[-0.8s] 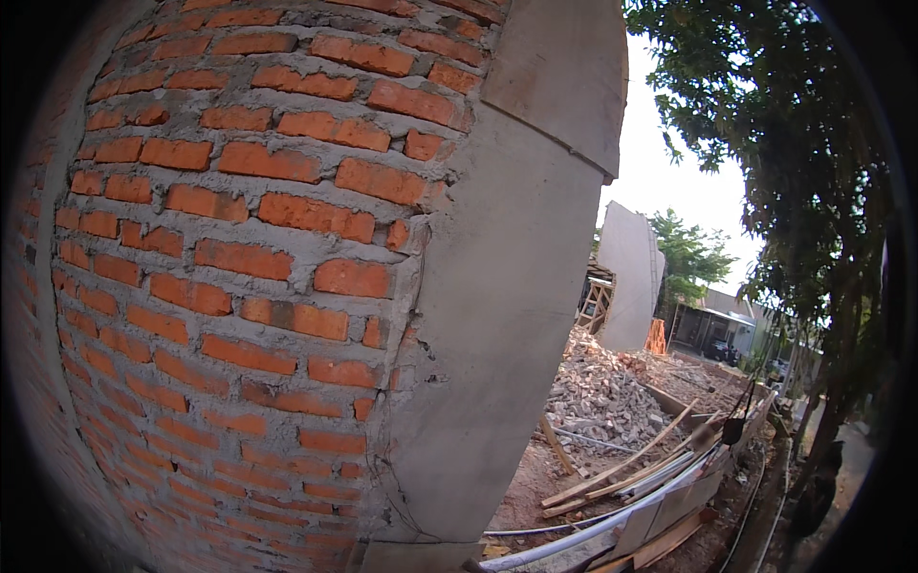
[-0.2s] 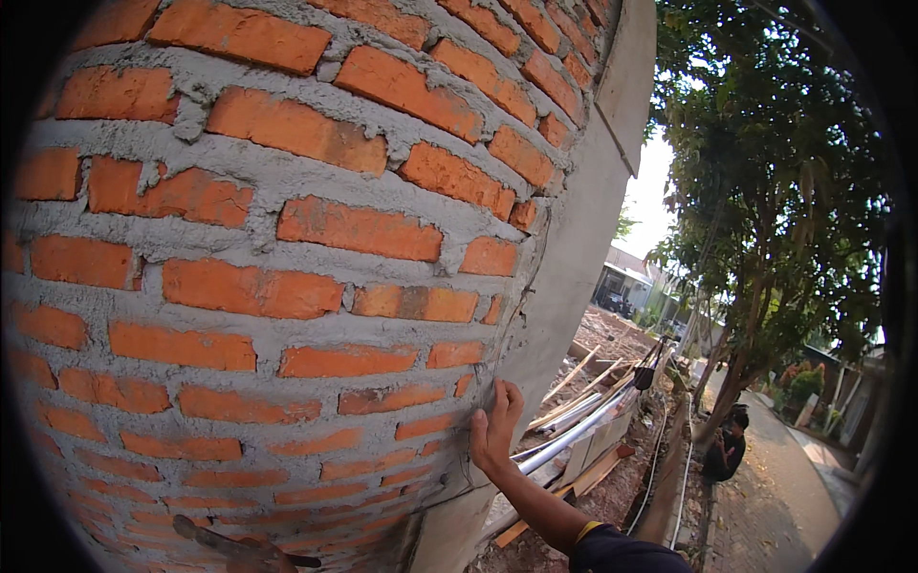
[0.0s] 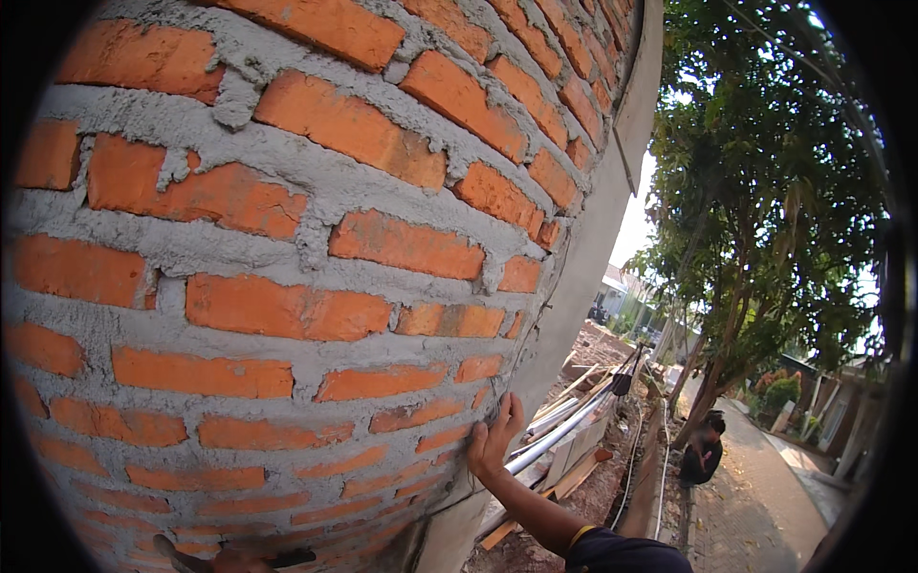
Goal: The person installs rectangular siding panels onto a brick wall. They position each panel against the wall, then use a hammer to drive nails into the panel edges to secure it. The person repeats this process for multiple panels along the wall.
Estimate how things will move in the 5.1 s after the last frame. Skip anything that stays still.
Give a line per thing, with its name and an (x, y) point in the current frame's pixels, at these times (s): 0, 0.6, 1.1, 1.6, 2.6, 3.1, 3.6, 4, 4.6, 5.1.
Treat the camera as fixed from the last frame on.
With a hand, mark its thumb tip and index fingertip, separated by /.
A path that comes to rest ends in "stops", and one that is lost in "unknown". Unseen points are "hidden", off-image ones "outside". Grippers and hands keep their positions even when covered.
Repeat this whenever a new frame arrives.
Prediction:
claw hammer with orange and black handle: (229, 559) (242, 542) (253, 528) (657, 123) outside (655, 4) (658, 8) (677, 19) (767, 210) (765, 421)
left hand: (228, 554)/(195, 545) (236, 532)/(238, 545) (347, 541)/(334, 543) (445, 355)/(423, 356) (425, 379)/(408, 383) (421, 388)/(409, 393) (424, 385)/(415, 400) (419, 384)/(407, 394) (483, 338)/(461, 306) (435, 361)/(423, 370)
right hand: (479, 423)/(507, 395) (490, 434)/(511, 397) (386, 572)/(376, 550) (646, 187)/(630, 202) (663, 10)/(668, 15) (649, 17)/(650, 22) (652, 22)/(655, 27) (668, 37)/(671, 50) unknown

